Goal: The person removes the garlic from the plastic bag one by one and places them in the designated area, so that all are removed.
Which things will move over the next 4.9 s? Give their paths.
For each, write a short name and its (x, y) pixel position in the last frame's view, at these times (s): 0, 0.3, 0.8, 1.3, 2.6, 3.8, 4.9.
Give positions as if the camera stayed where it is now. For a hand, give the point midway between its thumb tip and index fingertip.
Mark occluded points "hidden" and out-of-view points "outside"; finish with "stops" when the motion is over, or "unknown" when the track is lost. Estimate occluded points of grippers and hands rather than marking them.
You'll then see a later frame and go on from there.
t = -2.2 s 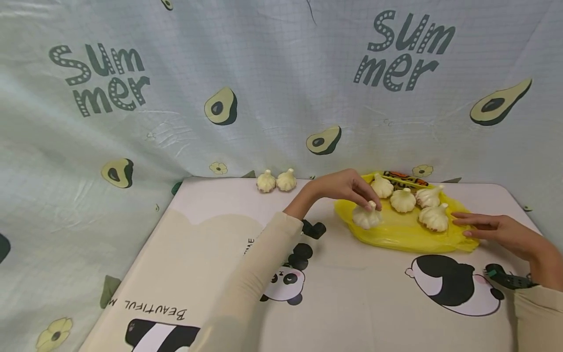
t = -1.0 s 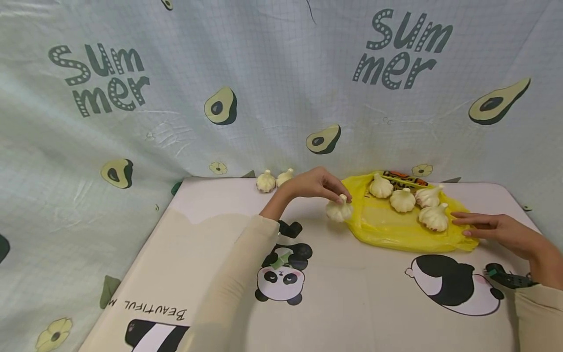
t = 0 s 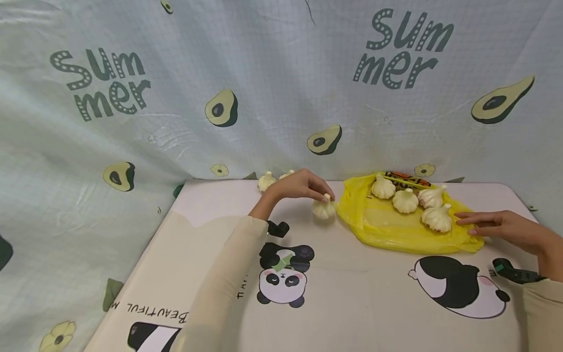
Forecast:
white garlic bulb: (324, 208) (321, 202) (318, 191) (316, 192) (309, 183) stops
left hand: (327, 200) (324, 194) (320, 182) (316, 184) (308, 177) (311, 175) (312, 169)

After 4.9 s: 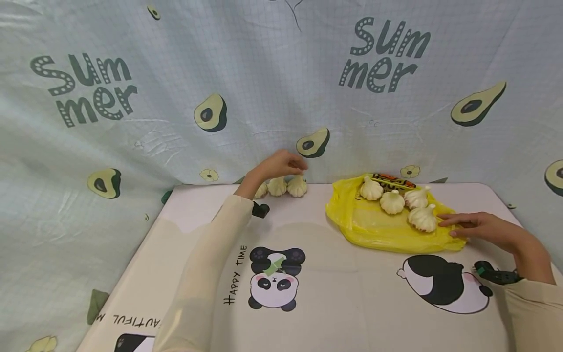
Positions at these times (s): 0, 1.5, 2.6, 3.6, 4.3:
white garlic bulb: (370, 189) (370, 189) (372, 191) (371, 193) (368, 203)
left hand: (301, 172) (355, 187) (368, 181) (373, 185) (371, 193)

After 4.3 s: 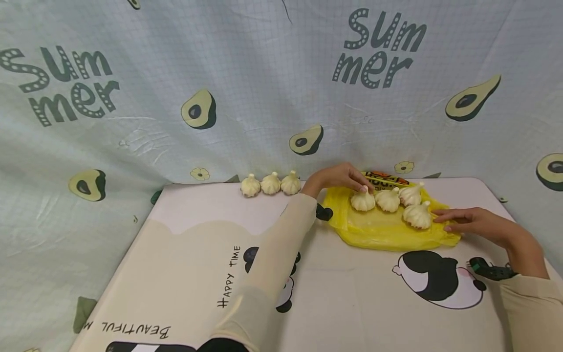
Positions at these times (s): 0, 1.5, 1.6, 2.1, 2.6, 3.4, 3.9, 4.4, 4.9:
white garlic bulb: (362, 200) (343, 213) (340, 213) (322, 215) (307, 217) (287, 217) (272, 221) (259, 219) (252, 214)
left hand: (366, 190) (348, 203) (345, 204) (326, 207) (311, 208) (290, 208) (272, 211) (259, 209) (253, 205)

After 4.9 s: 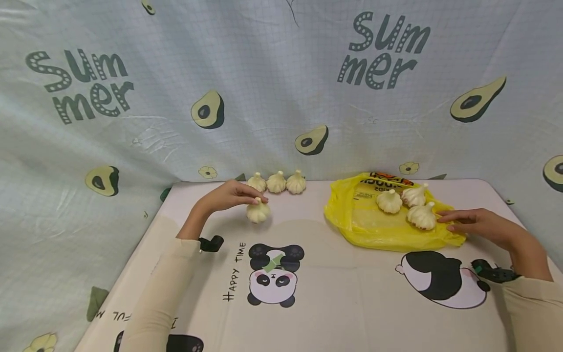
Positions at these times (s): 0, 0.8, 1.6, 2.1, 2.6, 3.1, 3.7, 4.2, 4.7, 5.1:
white garlic bulb: (258, 211) (248, 204) (250, 202) (251, 201) (251, 199) (251, 199) (247, 202) stops
left hand: (258, 202) (246, 195) (247, 193) (248, 192) (248, 190) (248, 190) (249, 184) (262, 184) (283, 192) (301, 195)

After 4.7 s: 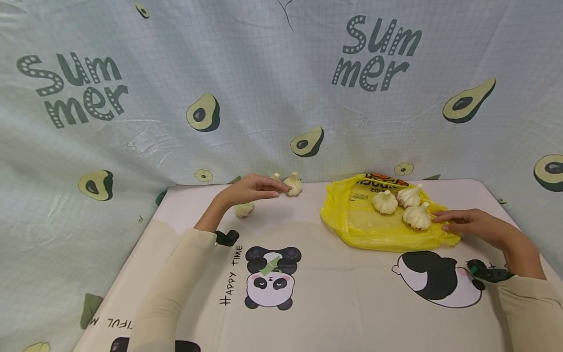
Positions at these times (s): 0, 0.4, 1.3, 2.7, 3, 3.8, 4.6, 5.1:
left hand: (280, 194) (298, 197) (342, 195) (380, 191) (384, 193) (390, 195) (392, 199) (390, 194)

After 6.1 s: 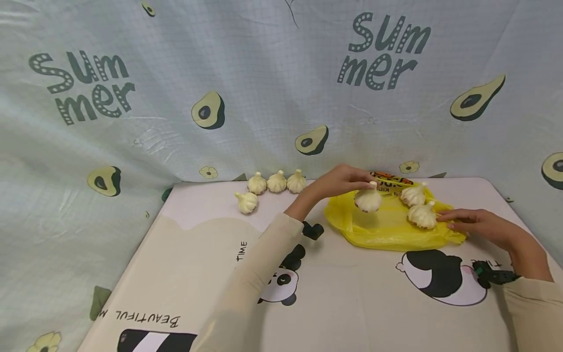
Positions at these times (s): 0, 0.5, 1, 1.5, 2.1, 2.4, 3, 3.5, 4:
white garlic bulb: (369, 199) (358, 202) (350, 202) (345, 202) (340, 205) (335, 205) (317, 203) (306, 203) (297, 204)
left hand: (370, 188) (361, 191) (351, 191) (345, 192) (341, 195) (336, 195) (317, 193) (307, 193) (296, 193)

